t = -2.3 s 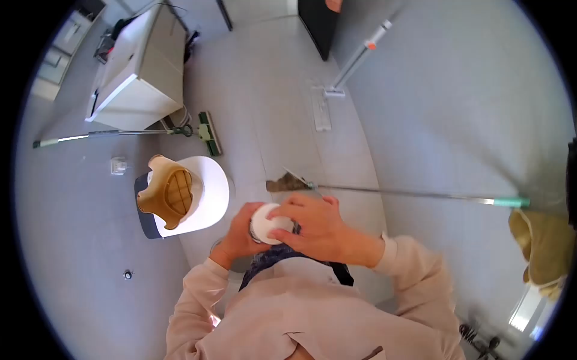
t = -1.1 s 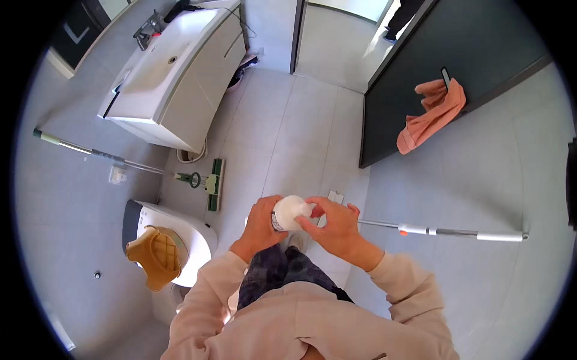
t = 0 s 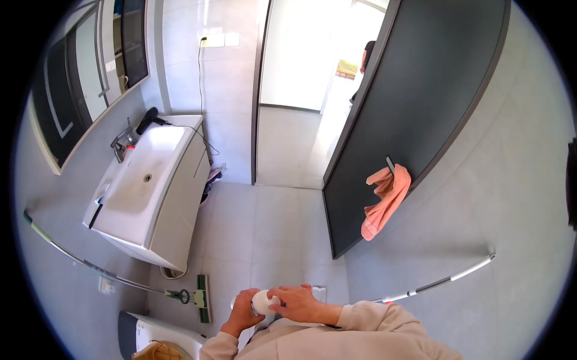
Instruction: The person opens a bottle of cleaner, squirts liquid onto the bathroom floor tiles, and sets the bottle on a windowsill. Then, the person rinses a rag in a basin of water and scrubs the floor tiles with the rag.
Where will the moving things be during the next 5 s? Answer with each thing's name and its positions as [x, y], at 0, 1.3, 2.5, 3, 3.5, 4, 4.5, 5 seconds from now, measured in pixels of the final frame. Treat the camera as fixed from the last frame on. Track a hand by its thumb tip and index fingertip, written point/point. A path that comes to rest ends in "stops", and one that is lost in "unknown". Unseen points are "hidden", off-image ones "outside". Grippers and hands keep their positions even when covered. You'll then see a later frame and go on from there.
white cleaner bottle: [261, 302] [242, 292] [236, 291] [241, 302] [243, 291] [253, 307] [244, 292] [227, 281]
left hand: [264, 314]/[259, 292] [251, 296]/[238, 280] [250, 307]/[241, 282] [247, 316]/[246, 290] [249, 295]/[249, 275] [255, 315]/[260, 297] [246, 305]/[239, 286] [237, 288]/[225, 270]
right hand: [273, 307]/[273, 298] [260, 291]/[262, 280] [247, 294]/[247, 282] [254, 307]/[249, 297] [264, 294]/[258, 284] [274, 318]/[270, 308] [252, 287]/[261, 284] [239, 275]/[240, 271]

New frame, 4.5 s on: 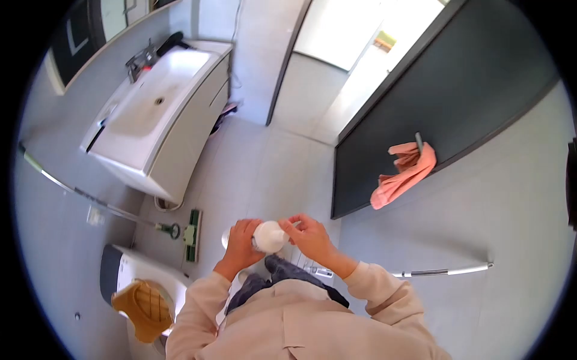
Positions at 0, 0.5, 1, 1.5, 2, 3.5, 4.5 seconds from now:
white cleaner bottle: [265, 237] [240, 222] [270, 142] [265, 135] [265, 138] [272, 145] [278, 134]
left hand: [262, 254]/[258, 230] [250, 232]/[238, 209] [280, 150]/[267, 141] [267, 141]/[260, 135] [269, 140]/[264, 137] [276, 142]/[271, 143] [281, 132]/[277, 133]
right hand: [281, 231]/[290, 229] [258, 216]/[258, 211] [279, 134]/[277, 139] [284, 143]/[284, 146] [271, 152]/[271, 154] [278, 144]/[278, 145] [281, 140]/[281, 141]

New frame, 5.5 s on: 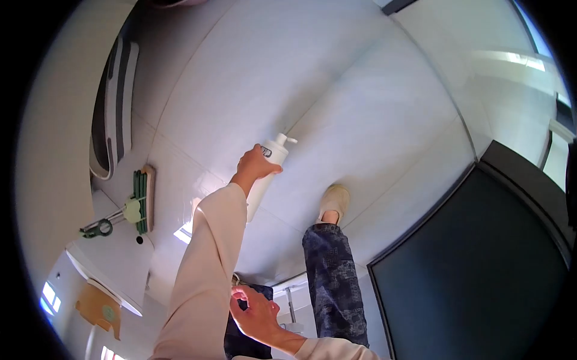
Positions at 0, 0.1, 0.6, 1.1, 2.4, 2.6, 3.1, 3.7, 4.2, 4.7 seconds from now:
white cleaner bottle: [264, 176] [252, 191] [235, 210] [212, 245] [197, 282] [198, 281] [202, 270] [197, 285] [196, 284] [195, 291]
left hand: [278, 172]/[260, 153] [263, 189]/[249, 172] [242, 211]/[230, 197] [217, 247]/[208, 236] [195, 276]/[192, 274] [195, 275]/[191, 271] [200, 266]/[195, 260] [193, 278]/[192, 277] [193, 278]/[191, 275] [190, 284]/[190, 283]
right hand: [230, 300]/[235, 292] [226, 297]/[230, 290] [212, 298]/[219, 292] [200, 305]/[205, 300] [192, 311]/[196, 308] stops

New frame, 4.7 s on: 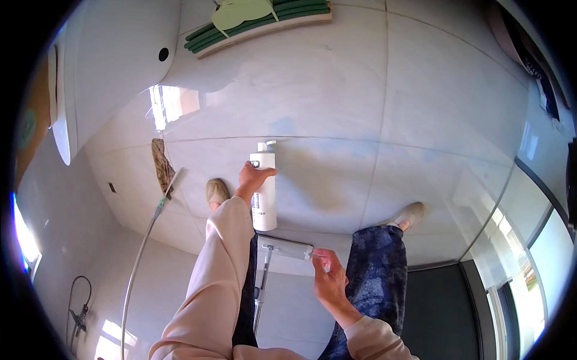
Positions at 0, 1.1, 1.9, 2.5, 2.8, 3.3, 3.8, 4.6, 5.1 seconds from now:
white cleaner bottle: [263, 189] [221, 186] [289, 186] [417, 148] [444, 127] [487, 149] [480, 66] [508, 97] [505, 51]
left hand: [274, 172]/[256, 166] [225, 167]/[218, 166] [304, 174]/[282, 162] [435, 143]/[415, 118] [460, 123]/[440, 99] [500, 140]/[482, 118] [493, 64]/[474, 46] [515, 96]/[499, 67] [511, 54]/[498, 30]
right hand: [315, 259]/[317, 252] [286, 251]/[290, 247] [335, 259]/[336, 251] [442, 255]/[432, 249] [471, 253]/[459, 247] [520, 255]/[510, 251] [526, 208]/[515, 205] [562, 198]/[555, 193] [567, 175]/[560, 174]

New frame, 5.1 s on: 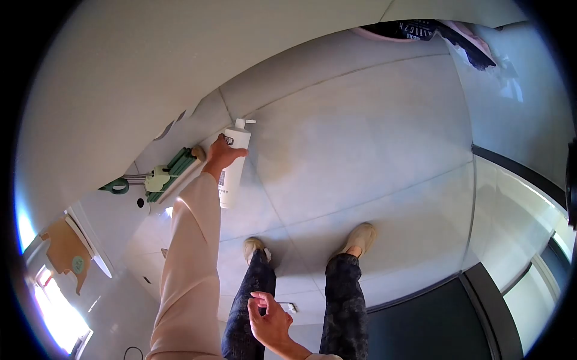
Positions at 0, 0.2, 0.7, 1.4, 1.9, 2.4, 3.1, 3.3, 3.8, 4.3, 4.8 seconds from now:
white cleaner bottle: [232, 166] [243, 157] [288, 136] [387, 105] [435, 90] [474, 84] [480, 95] [465, 107] [373, 124] [289, 140] [299, 133]
left hand: [245, 153]/[228, 137] [257, 145]/[242, 128] [306, 127]/[289, 110] [403, 104]/[385, 84] [448, 89]/[433, 70] [486, 88]/[474, 66] [492, 97]/[480, 76] [478, 105]/[463, 87] [390, 111]/[364, 97] [305, 122]/[278, 114] [311, 115]/[284, 106]
right hand: [250, 301]/[256, 295] [267, 299]/[272, 292] [324, 298]/[322, 288] [439, 279]/[428, 272] [491, 242]/[478, 241] [509, 231]/[501, 231] [514, 237]/[505, 235] [507, 248]/[497, 244] [430, 263]/[422, 256] [313, 284]/[314, 275] [287, 281]/[291, 273]

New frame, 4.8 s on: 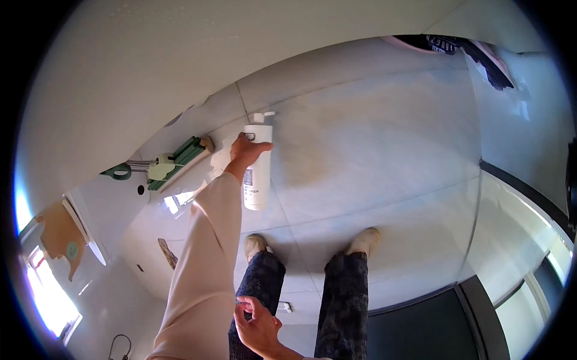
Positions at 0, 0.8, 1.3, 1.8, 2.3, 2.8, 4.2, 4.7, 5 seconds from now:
white cleaner bottle: [257, 166] [230, 162] [240, 190] [195, 245] [209, 355] outside [435, 338] [390, 347] [389, 346]
left hand: [265, 147]/[242, 139] [240, 144]/[227, 141] [246, 171]/[227, 165] [206, 236]/[187, 216] outside/[201, 341] outside [435, 340]/[441, 332] [384, 352]/[394, 343] [382, 351]/[392, 344]
right hand: [233, 308]/[241, 301] [222, 304]/[231, 298] [220, 303]/[228, 297] [209, 357]/[217, 348] outside outside outside outside outside

